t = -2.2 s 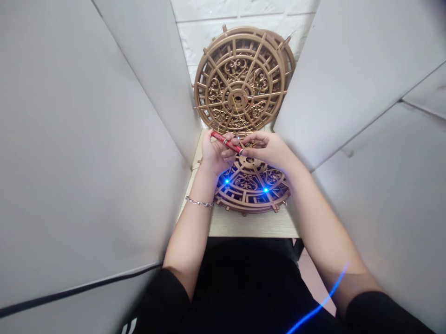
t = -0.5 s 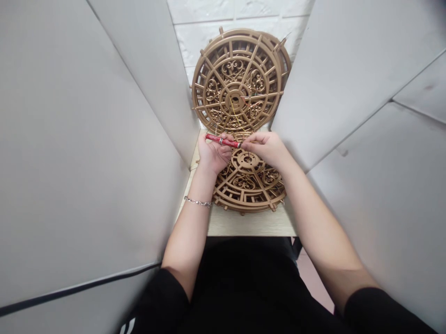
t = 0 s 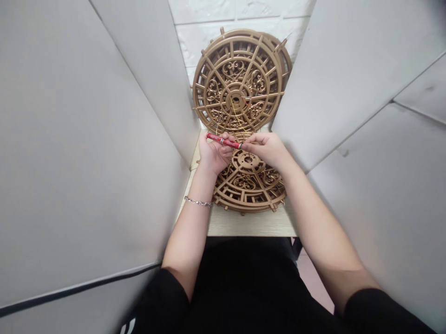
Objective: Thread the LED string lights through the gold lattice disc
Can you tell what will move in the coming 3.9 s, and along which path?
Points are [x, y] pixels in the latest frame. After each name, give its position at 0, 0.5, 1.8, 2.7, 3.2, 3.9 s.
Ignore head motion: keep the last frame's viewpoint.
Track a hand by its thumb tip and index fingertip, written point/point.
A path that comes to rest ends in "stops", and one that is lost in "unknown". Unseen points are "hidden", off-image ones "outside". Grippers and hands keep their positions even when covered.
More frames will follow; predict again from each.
left hand: [209, 130]/[223, 137] [209, 128]/[226, 135] [208, 127]/[236, 131] [205, 126]/[238, 133] [208, 127]/[242, 136] [208, 126]/[244, 136]

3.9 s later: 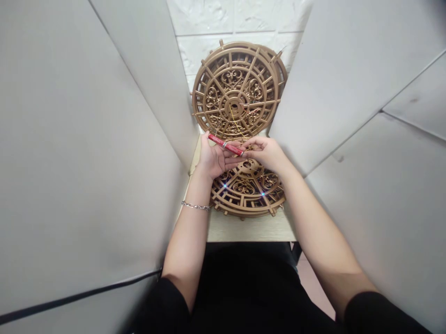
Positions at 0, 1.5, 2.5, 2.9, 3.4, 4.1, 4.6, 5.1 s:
left hand: [208, 132]/[243, 141] [212, 130]/[242, 140] [213, 127]/[243, 140] [216, 126]/[241, 138] [208, 123]/[228, 128] [206, 123]/[229, 128] [216, 124]/[228, 125] [204, 123]/[229, 130]
right hand: [242, 155]/[242, 149] [247, 152]/[254, 160] [251, 152]/[260, 157] [248, 152]/[255, 159] [246, 146]/[246, 147] [242, 149]/[240, 150] [245, 150]/[244, 152] [245, 148]/[243, 149]

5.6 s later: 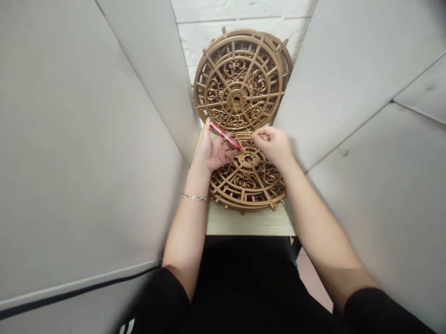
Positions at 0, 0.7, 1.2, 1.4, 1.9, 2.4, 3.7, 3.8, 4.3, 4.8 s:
left hand: [206, 119]/[236, 130] [206, 122]/[240, 135] [209, 121]/[241, 132] [209, 121]/[242, 133] [207, 122]/[241, 135] [209, 121]/[244, 138] [216, 119]/[246, 140] [217, 120]/[247, 140] [211, 119]/[243, 133] [211, 119]/[240, 131]
right hand: [253, 137]/[253, 141] [245, 145]/[246, 147] [241, 148]/[243, 150] [242, 147]/[244, 149] [249, 147]/[250, 149] [252, 144]/[253, 146] [246, 145]/[245, 146] [249, 141]/[247, 142] [252, 138]/[250, 132] [249, 138]/[246, 132]

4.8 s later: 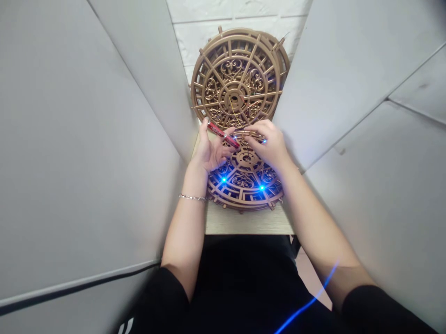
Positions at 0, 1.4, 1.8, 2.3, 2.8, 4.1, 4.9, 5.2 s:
thin wire LED string lights: [244, 133] [242, 140] [242, 141] [242, 141] [241, 142] [243, 143] [245, 138] [243, 142]
right hand: [247, 138]/[243, 131] [245, 140]/[245, 144] [244, 140]/[245, 145] [244, 141]/[245, 146] [243, 143]/[243, 148] [246, 143]/[245, 147] [248, 138]/[248, 142] [245, 143]/[245, 146]

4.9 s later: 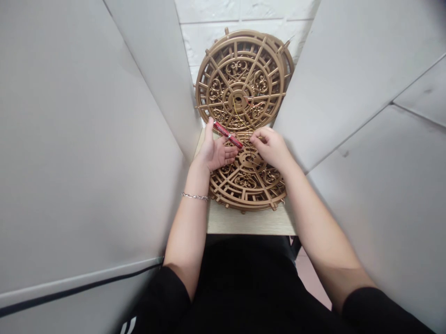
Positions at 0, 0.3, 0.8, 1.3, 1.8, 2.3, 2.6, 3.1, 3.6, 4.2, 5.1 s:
red pen-shaped battery tester: [228, 135] [229, 134] [230, 135] [230, 135] [231, 138] [236, 143] [236, 144] [237, 151] [239, 149] stops
left hand: [212, 120]/[240, 135] [211, 119]/[238, 133] [214, 120]/[240, 136] [212, 120]/[240, 137] [215, 120]/[240, 135] [227, 122]/[244, 140] [227, 122]/[244, 138] [242, 132]/[246, 143] stops
right hand: [252, 139]/[252, 143] [248, 143]/[248, 146] [248, 142]/[248, 146] [246, 144]/[246, 147] [247, 145]/[246, 147] [268, 125]/[262, 136] [262, 129]/[260, 139] [249, 134]/[241, 137] [242, 140]/[243, 135] [245, 136]/[246, 134] [245, 136]/[245, 135]

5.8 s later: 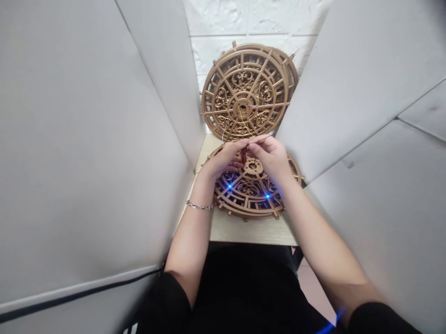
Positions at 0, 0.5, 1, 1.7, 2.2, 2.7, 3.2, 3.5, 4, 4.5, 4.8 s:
red pen-shaped battery tester: [244, 154] [239, 147] [229, 139] [227, 137] [230, 139] stops
left hand: [246, 140]/[251, 148] [231, 127]/[249, 143] [211, 124]/[242, 133] [205, 125]/[242, 134] [208, 125]/[243, 134] [211, 126]/[243, 136] [210, 126]/[243, 136] [210, 127]/[240, 135] [211, 126]/[241, 136] stops

